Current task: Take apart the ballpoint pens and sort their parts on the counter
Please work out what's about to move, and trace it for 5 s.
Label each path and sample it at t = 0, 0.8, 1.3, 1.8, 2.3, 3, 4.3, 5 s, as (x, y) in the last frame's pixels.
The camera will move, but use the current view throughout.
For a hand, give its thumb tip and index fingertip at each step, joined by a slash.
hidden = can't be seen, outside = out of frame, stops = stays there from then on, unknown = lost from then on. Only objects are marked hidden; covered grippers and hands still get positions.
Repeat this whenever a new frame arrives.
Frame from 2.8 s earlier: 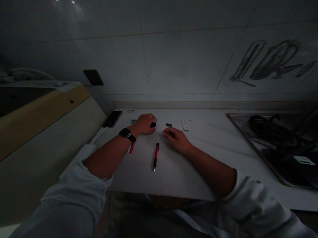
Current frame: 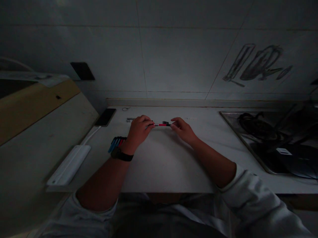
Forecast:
pink-red pen barrel with black clicker: (160, 125) (160, 126) (161, 126) (161, 128) (158, 121) (156, 131) (131, 147) hidden
black pen grip section: (170, 125) (170, 127) (171, 126) (171, 128) (177, 124) (177, 128) (177, 128) (169, 133)
left hand: (154, 126)/(155, 124) (155, 127)/(155, 125) (155, 127)/(155, 126) (156, 128)/(156, 127) (150, 121)/(152, 119) (155, 129)/(159, 125) (136, 139)/(136, 139) (158, 134)/(158, 131)
right hand: (171, 126)/(171, 124) (171, 126)/(171, 130) (170, 129)/(170, 127) (169, 130)/(168, 130) (173, 125)/(173, 126) (173, 128)/(172, 129) (172, 129)/(171, 130) (167, 129)/(168, 131)

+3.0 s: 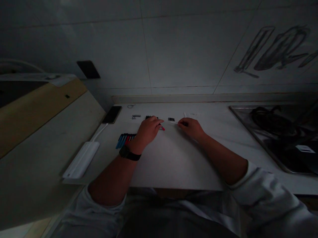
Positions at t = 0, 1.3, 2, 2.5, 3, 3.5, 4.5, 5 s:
pink-red pen barrel with black clicker: (161, 128) (138, 144) hidden hidden hidden (139, 140) hidden hidden
black pen grip section: (183, 124) (183, 125) (175, 130) (169, 129) (165, 127) (164, 128) (165, 129) (166, 126)
thin white ink refill: (174, 124) (174, 124) (174, 122) (174, 124) (178, 120) (193, 109) (191, 119) hidden
left hand: (161, 126)/(164, 122) (142, 135)/(142, 136) (164, 131)/(163, 128) (169, 135)/(166, 130) (167, 130)/(165, 128) (167, 131)/(164, 128) (168, 132)/(166, 129) (169, 128)/(165, 126)
right hand: (179, 124)/(178, 125) (178, 125)/(177, 127) (173, 126)/(174, 128) (172, 125)/(173, 126) (175, 121)/(177, 122) (190, 111)/(189, 108) (193, 117)/(190, 117) (171, 127)/(172, 128)

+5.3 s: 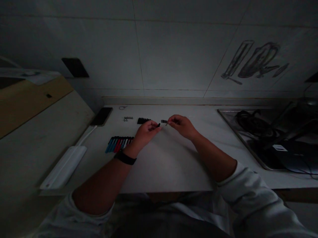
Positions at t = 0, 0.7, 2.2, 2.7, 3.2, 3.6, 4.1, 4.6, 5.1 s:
black pen grip section: (157, 126) (155, 125) (156, 129) (165, 128) (164, 128) (164, 128) (164, 129) (168, 124) (168, 123)
silver pen tip cone: hidden hidden (152, 132) (159, 128) (159, 128) (159, 128) (160, 129) (158, 128) (157, 126)
left hand: (161, 129)/(158, 127) (159, 127)/(157, 126) (160, 130)/(160, 128) (161, 133)/(161, 128) (159, 129)/(159, 129) (160, 129)/(160, 129) (160, 129)/(160, 130) (159, 129)/(159, 129) (154, 131)/(156, 132)
right hand: (168, 122)/(169, 123) (171, 119)/(170, 119) (163, 120)/(165, 126) (168, 127)/(169, 132) (166, 129)/(168, 130) (165, 129)/(166, 129) (166, 127)/(167, 131) (169, 126)/(170, 124) (170, 125)/(171, 123)

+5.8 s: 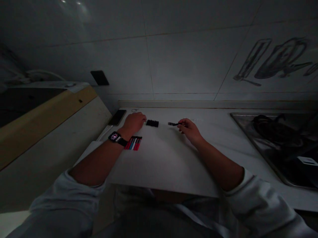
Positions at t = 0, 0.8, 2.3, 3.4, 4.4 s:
black pen grip section: (176, 124) (176, 124) (161, 122) (159, 124) (159, 124)
left hand: (144, 121)/(146, 122) (137, 120)/(139, 122) (161, 127)/(166, 117) (159, 127)/(161, 124) (159, 127)/(162, 124)
right hand: (178, 126)/(179, 124) (179, 126)/(179, 123) (175, 127)/(176, 122) (175, 129)/(173, 126) (174, 130)/(173, 127)

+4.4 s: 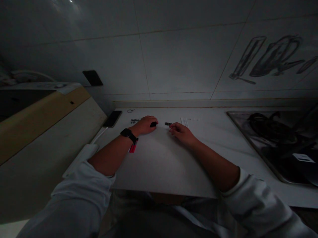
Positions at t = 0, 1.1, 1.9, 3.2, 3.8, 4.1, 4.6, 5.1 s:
pink-red pen barrel with black clicker: (133, 148) (133, 148) (133, 148) (133, 148) (133, 148) (133, 148) (133, 148) (141, 145)
left hand: (156, 127)/(159, 124) (164, 144)/(167, 141) (163, 146)/(166, 146) (166, 149)/(168, 147) (163, 143)/(165, 141) (140, 129)/(141, 125) (141, 137)/(141, 125) (146, 138)/(141, 135)
right hand: (171, 130)/(170, 128) (173, 142)/(170, 142) stops

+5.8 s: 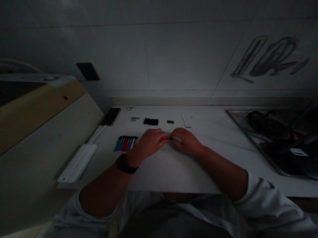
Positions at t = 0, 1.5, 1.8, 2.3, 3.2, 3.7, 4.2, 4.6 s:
pink-red pen barrel with black clicker: (165, 138) (178, 128) (178, 133) (181, 126) (182, 138) hidden hidden hidden
left hand: (166, 141)/(167, 137) (168, 138)/(169, 138) (166, 137)/(167, 137) (167, 138)/(168, 138) (167, 139)/(168, 138) (142, 117)/(143, 112) (135, 120)/(135, 120) (143, 115)/(142, 116)
right hand: (171, 141)/(169, 138) (174, 132)/(174, 130) (174, 136)/(176, 136) (178, 129)/(180, 126) (184, 141)/(185, 140) (179, 135)/(179, 133) stops

